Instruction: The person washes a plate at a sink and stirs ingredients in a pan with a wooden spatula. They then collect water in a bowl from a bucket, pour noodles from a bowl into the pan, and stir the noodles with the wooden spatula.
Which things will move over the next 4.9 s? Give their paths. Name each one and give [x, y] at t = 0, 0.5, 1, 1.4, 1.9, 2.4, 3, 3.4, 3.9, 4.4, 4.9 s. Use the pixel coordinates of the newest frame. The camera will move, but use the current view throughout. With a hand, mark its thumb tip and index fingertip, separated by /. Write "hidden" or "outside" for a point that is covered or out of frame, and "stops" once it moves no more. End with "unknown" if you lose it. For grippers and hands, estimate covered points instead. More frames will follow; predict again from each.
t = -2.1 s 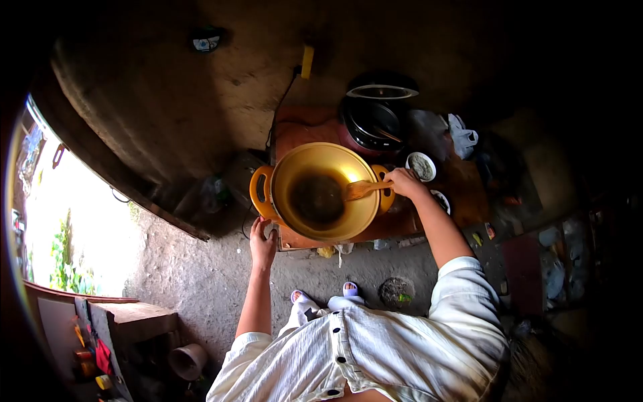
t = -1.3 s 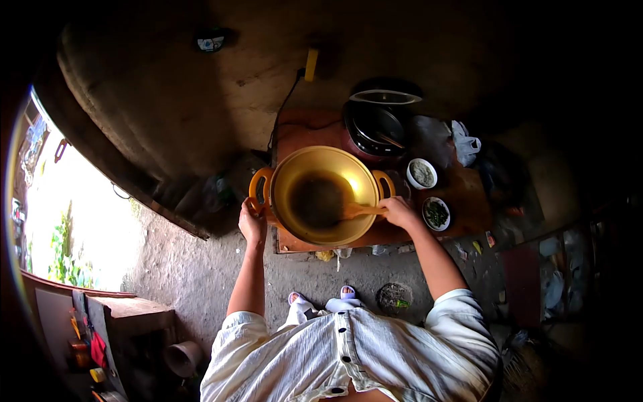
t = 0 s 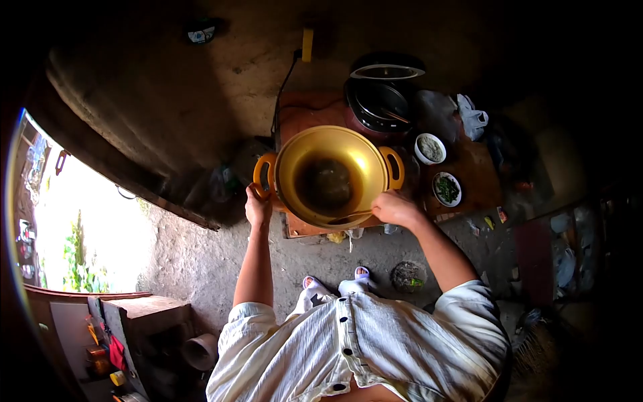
wooden spatula: [354, 216] [339, 197] [354, 195] [359, 198] [357, 207] [365, 202] [387, 208] [395, 206] [400, 185] [473, 188] [478, 205]
left hand: [271, 191]/[255, 185] [270, 193]/[255, 186] [271, 192]/[255, 184] [272, 193]/[256, 186] [271, 193]/[256, 186] [272, 193]/[258, 185] [268, 194]/[255, 185] [265, 193]/[254, 184] [271, 190]/[257, 190] [436, 166]/[433, 162] [430, 158]/[429, 154]
right hand: [377, 208]/[376, 210] [350, 209]/[353, 206] [364, 212]/[372, 205] [373, 217]/[373, 220] [368, 220]/[367, 224] [369, 217]/[372, 217] [391, 217]/[393, 218] [400, 217]/[400, 216] [421, 208]/[413, 220] [483, 207]/[475, 212] [486, 222]/[479, 225]

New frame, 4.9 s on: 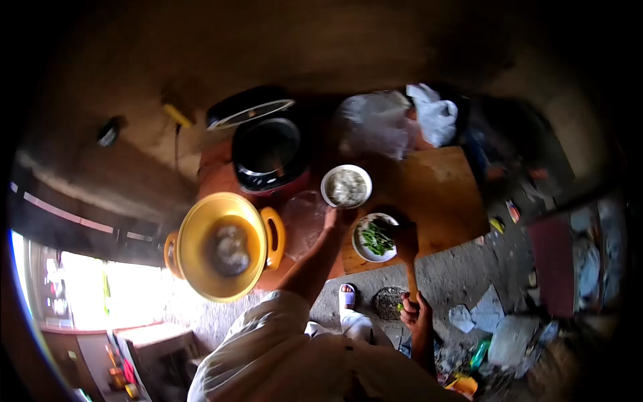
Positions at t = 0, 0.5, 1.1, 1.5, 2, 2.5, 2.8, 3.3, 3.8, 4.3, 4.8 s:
wooden spatula: [410, 266] [421, 258] [288, 259] [204, 288] [208, 287] [219, 281] [219, 261] [216, 266] [219, 274] [218, 274] [238, 279]
white bowl: [347, 187] [347, 194] [234, 251] [190, 265] [194, 259] [201, 257] [188, 252] [184, 251] [191, 252] stops
clump of white noodles: [347, 187] [349, 193] [250, 240] [204, 257] [212, 251] [224, 248] [242, 242] stops
left hand: [345, 201]/[347, 194] [343, 214]/[339, 198] [226, 272]/[227, 246] [185, 279]/[184, 265] [187, 268]/[182, 252] [196, 258]/[185, 243] [190, 252]/[176, 233] [183, 254]/[171, 230] [184, 249]/[176, 232] stops
right hand: [422, 291]/[406, 298] [430, 290]/[418, 295] [321, 302]/[308, 305] [231, 306]/[233, 299] [221, 295]/[224, 289] [226, 287]/[232, 288] [236, 276]/[241, 277] [241, 285]/[243, 282] [239, 291]/[234, 278] [239, 295]/[233, 281] [252, 299]/[250, 286]

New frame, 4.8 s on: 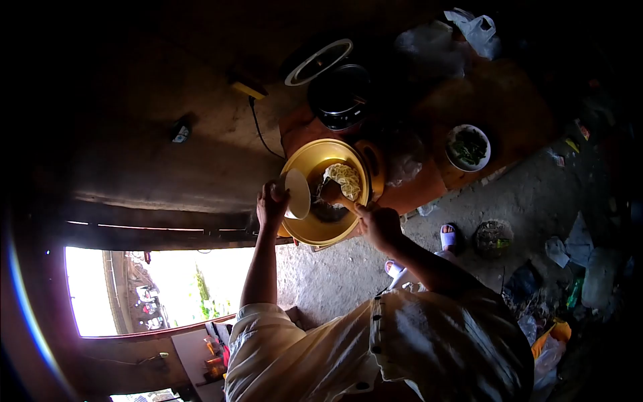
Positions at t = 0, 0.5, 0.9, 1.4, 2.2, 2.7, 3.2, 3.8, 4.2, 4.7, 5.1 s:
wooden spatula: [346, 202] [316, 210] [324, 210] [324, 212] [318, 214] [322, 194] [337, 205] [337, 203] [350, 215] [346, 199] [349, 196]
white bowl: [293, 194] [287, 195] [287, 194] [288, 194] [279, 192] [272, 193] [250, 190] [226, 198] [332, 150] [431, 104] [436, 103]
left hand: [288, 193]/[273, 181] [274, 200]/[264, 185] [282, 198]/[267, 185] [289, 198]/[271, 183] [283, 199]/[265, 185] [276, 199]/[257, 184] [258, 213]/[236, 191] [219, 222]/[226, 209] [305, 169]/[326, 157] [426, 115]/[428, 112] [437, 115]/[436, 119]
right hand: [362, 220]/[360, 206] [349, 230]/[342, 213] [355, 233]/[347, 215] [351, 231]/[342, 214] [338, 229]/[338, 215] [344, 209]/[347, 200] [359, 217]/[359, 210] [359, 216]/[361, 206] [359, 225]/[357, 212] [371, 214]/[372, 213] [378, 203]/[374, 204]

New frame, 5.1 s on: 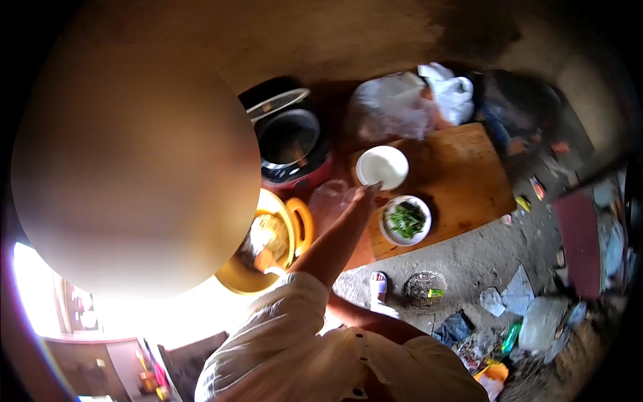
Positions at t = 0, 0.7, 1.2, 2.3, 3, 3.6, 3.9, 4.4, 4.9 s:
wooden spatula: [269, 265] [265, 247] [247, 259] [232, 259] [243, 251] [249, 274] [249, 266] [239, 258] [241, 274]
clump of white noodles: [269, 236] [264, 236] [253, 243] [250, 244] [256, 242] [249, 250] [247, 247] [257, 245] [248, 250]
left hand: [379, 183]/[378, 184] [195, 265]/[195, 263] stops
right hand: [297, 276]/[294, 275] [283, 263]/[286, 254] [259, 269]/[259, 260] [240, 267]/[242, 258] [248, 258]/[250, 249] [258, 285]/[262, 276] [257, 278]/[260, 268] [244, 267]/[245, 257] [249, 282]/[251, 273]

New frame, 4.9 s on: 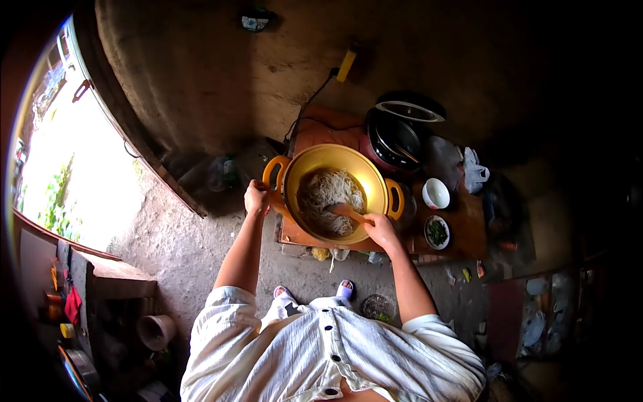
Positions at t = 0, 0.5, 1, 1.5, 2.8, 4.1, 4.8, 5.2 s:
wooden spatula: [352, 214] [349, 205] [364, 220] [360, 218] [338, 201] [344, 203] [376, 226] [350, 199]
right hand: [363, 223]/[364, 216] [363, 218]/[363, 210] [374, 230]/[376, 223] [371, 231]/[373, 223] [349, 215]/[350, 207] [354, 216]/[356, 211] [387, 233]/[387, 227] [357, 211]/[360, 205]

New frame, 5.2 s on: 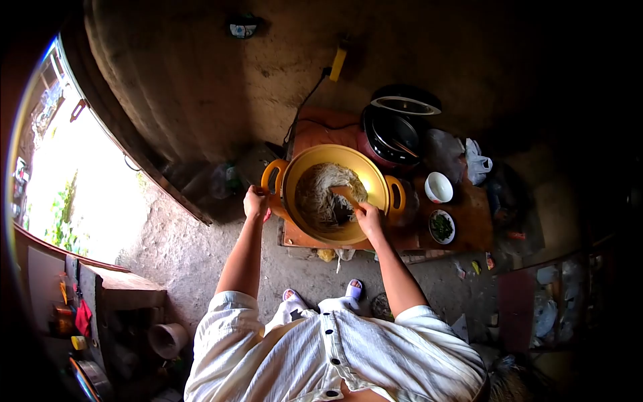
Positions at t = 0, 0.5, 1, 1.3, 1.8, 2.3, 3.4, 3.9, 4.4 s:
wooden spatula: [350, 198] [356, 212] [361, 213] [337, 209] [356, 218] [341, 204] [346, 199] [364, 206] [350, 189]
right hand: [357, 210]/[359, 204] [365, 220]/[366, 214] [368, 221]/[369, 214] [349, 219]/[349, 211] [368, 225]/[368, 219] [353, 214]/[354, 206] [354, 216]/[356, 208] [378, 216]/[377, 212] [360, 201]/[362, 196]

